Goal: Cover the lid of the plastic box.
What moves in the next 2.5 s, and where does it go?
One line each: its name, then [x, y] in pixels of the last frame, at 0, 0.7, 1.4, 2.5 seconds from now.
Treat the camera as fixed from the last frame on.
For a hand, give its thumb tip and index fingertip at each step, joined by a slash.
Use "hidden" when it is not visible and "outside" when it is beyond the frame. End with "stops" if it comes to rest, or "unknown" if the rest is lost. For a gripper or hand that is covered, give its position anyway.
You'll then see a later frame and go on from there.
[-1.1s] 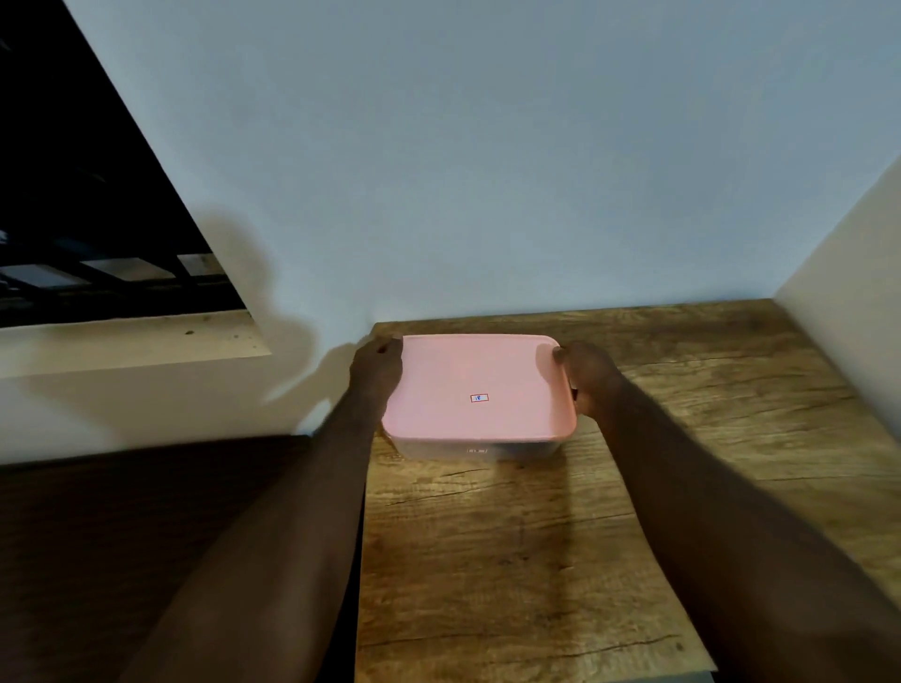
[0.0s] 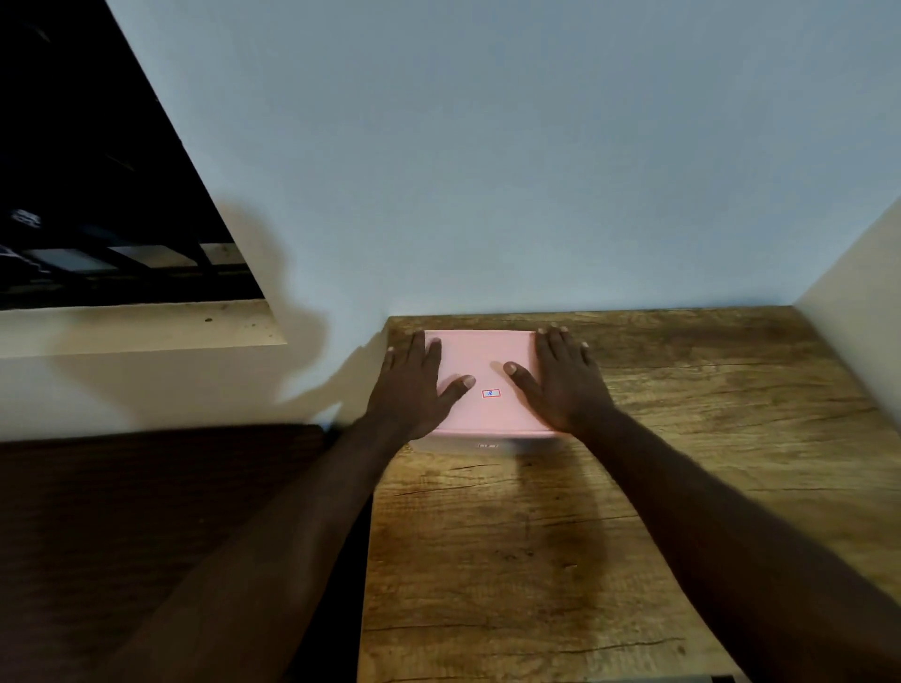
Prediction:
pink plastic lid: [487, 382] [489, 385] [484, 353] [476, 312]
clear plastic box: [487, 445] [487, 445] [484, 412] [476, 368]
left hand: [468, 374]/[431, 336] [479, 421]/[454, 368] [429, 400]/[455, 353] [428, 361]/[450, 314]
right hand: [511, 361]/[545, 330] [506, 418]/[527, 345] [512, 404]/[509, 348] [501, 356]/[495, 306]

